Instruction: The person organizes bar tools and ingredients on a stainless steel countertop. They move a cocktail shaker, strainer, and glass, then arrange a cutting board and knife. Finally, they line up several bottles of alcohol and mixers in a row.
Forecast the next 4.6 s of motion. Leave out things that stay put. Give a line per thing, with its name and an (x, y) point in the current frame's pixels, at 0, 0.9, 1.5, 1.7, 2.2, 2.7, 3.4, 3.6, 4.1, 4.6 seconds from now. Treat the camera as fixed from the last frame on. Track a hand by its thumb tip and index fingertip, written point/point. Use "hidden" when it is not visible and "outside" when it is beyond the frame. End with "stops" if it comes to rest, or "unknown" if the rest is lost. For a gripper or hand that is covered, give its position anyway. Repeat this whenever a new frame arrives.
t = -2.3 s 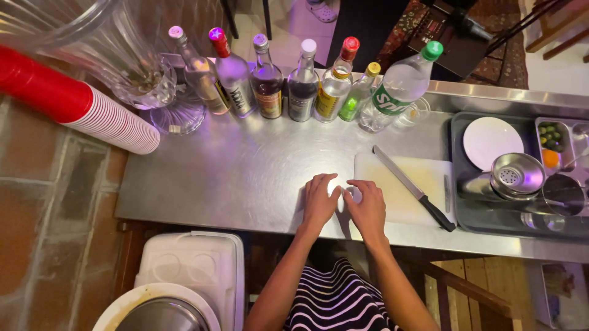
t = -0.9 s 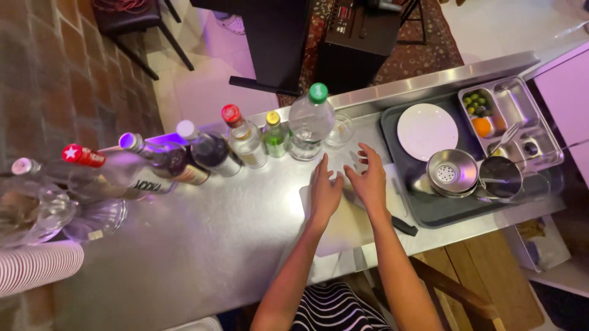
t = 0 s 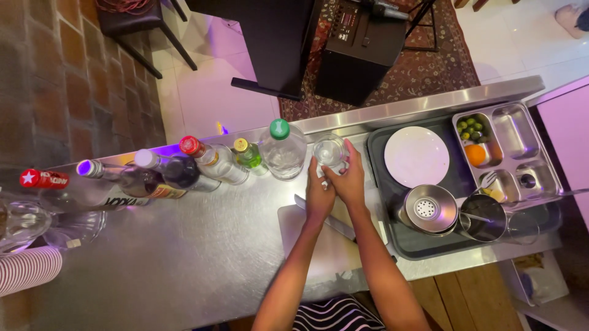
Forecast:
clear drinking glass: (329, 154) (356, 146) stops
large plastic Sprite bottle: (283, 150) (283, 150) (283, 150) (286, 148) (301, 155) (332, 161) (363, 169) (371, 167) (378, 166) (376, 173)
left hand: (332, 181)/(312, 158) (337, 194)/(334, 176) (283, 191)/(261, 171) (283, 187)/(261, 166) (298, 187)/(275, 164) (323, 192)/(309, 166) (351, 198)/(339, 174) (360, 199)/(348, 173) (365, 202)/(352, 176) (345, 214)/(335, 186)
right hand: (323, 169)/(346, 139) (348, 179)/(377, 155) (292, 188)/(316, 150) (284, 185)/(312, 145) (290, 182)/(321, 143) (321, 186)/(357, 152) (352, 198)/(388, 164) (358, 196)/(399, 165) (365, 200)/(424, 178) (362, 211)/(414, 192)

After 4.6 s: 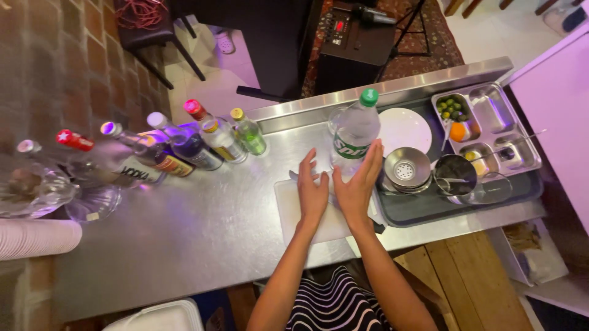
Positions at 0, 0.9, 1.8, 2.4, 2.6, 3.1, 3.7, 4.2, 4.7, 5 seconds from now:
small green bottle with yellow cap: (249, 133) (249, 133) (249, 133) (249, 133) (249, 133) (251, 137) (270, 145) (316, 177) (342, 182) (347, 182)
left hand: (325, 175)/(314, 150) (269, 190)/(264, 170) (247, 193)/(239, 175) (251, 180)/(238, 161) (249, 166)/(230, 146) (247, 151)/(228, 130) (248, 149)/(244, 132) (307, 182)/(303, 166) (333, 189)/(332, 175) (343, 187)/(340, 174)
right hand: (337, 168)/(376, 142) (281, 186)/(280, 169) (260, 187)/(255, 175) (257, 172)/(255, 156) (254, 157)/(256, 141) (238, 139)/(239, 120) (249, 140)/(255, 129) (307, 176)/(313, 160) (336, 185)/(343, 171) (344, 183)/(350, 168)

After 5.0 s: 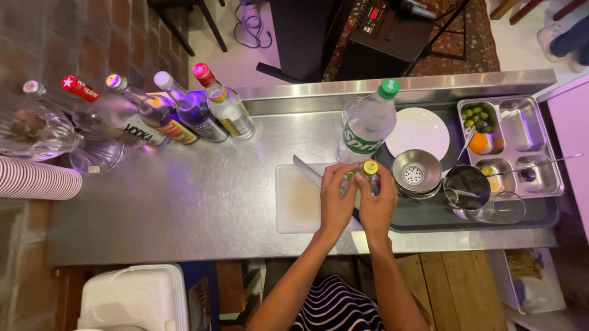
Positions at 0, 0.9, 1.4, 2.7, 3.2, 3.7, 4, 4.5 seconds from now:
clear bottle with yellow label and red cap: (227, 107) (227, 107) (227, 107) (218, 103) (219, 101) (232, 104) (258, 107) (296, 108)
left hand: (356, 180)/(356, 166) (335, 180)/(339, 168) (288, 182)/(290, 169) (219, 128)/(204, 108) (219, 114)/(202, 92) (234, 115)/(219, 94) (259, 119)/(244, 96) (295, 121)/(285, 97)
right hand: (358, 175)/(368, 162) (361, 194)/(381, 172) (296, 197)/(296, 172) (225, 118)/(228, 96) (209, 97)/(215, 77) (224, 95)/(228, 79) (250, 99)/(255, 82) (292, 101)/(301, 84)

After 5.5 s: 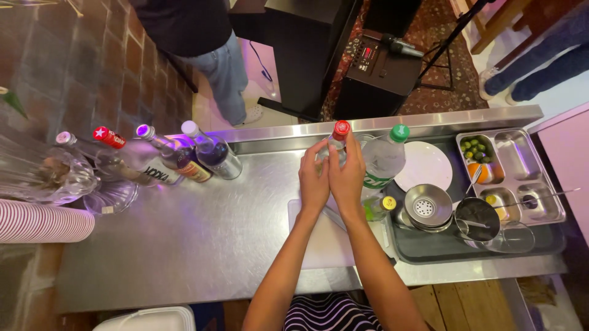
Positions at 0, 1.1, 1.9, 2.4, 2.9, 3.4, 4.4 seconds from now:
dark blue liquor bottle with white cap: (215, 154) (215, 154) (220, 142) (227, 146) (246, 160) (272, 169) (294, 152)
left hand: (329, 159)/(326, 141) (230, 197)/(229, 186) (192, 173)/(175, 151) (203, 162)/(189, 145) (225, 173)/(216, 155) (255, 181)/(249, 163) (286, 166)/(278, 143)
right hand: (333, 147)/(344, 126) (249, 202)/(251, 170) (202, 160)/(205, 137) (199, 151)/(203, 137) (226, 163)/(229, 149) (257, 172)/(261, 158) (283, 157)/(296, 136)

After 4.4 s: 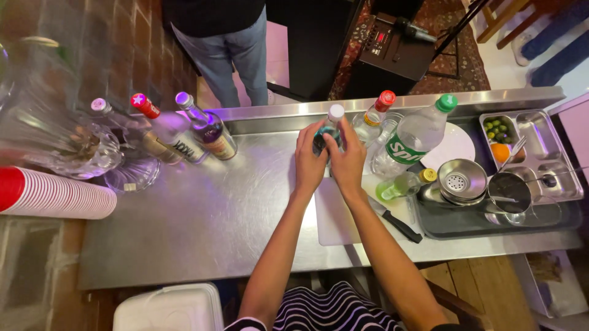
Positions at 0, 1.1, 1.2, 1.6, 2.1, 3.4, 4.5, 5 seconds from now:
left hand: (327, 146)/(322, 121) (338, 158)/(314, 128) (339, 158)/(317, 128) (342, 158)/(322, 127) (331, 164)/(317, 142) (256, 185)/(246, 172) (225, 177)/(211, 162) (214, 161)/(191, 143)
right hand: (326, 135)/(341, 114) (334, 146)/(348, 123) (333, 149)/(346, 127) (342, 148)/(352, 131) (341, 157)/(345, 146) (278, 183)/(272, 173) (240, 162)/(234, 153) (226, 152)/(220, 141)

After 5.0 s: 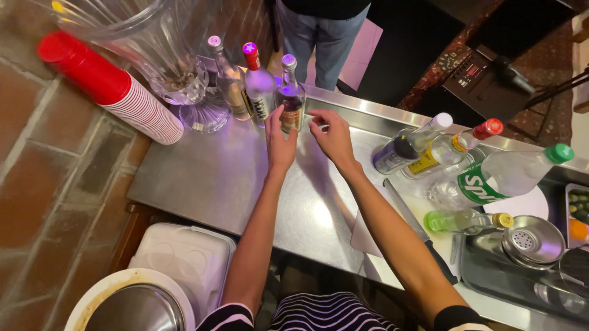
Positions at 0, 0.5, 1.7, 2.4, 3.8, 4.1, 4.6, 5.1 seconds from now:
brown liquor bottle with silver cap: (291, 97) (291, 98) (318, 131) (319, 133) (319, 133) (320, 133) (324, 138) (333, 148)
left hand: (294, 129)/(281, 105) (295, 110)/(280, 82) (310, 124)/(314, 114) (310, 128)/(313, 116) (321, 135)/(313, 115) (323, 135)/(314, 114) (323, 141)/(319, 121) (340, 149)/(330, 131)
right hand: (311, 124)/(310, 111) (296, 95)/(300, 71) (319, 117)/(322, 105) (319, 119)/(323, 106) (319, 129)/(325, 109) (319, 130)/(324, 110) (324, 137)/(331, 117) (332, 151)/(340, 131)

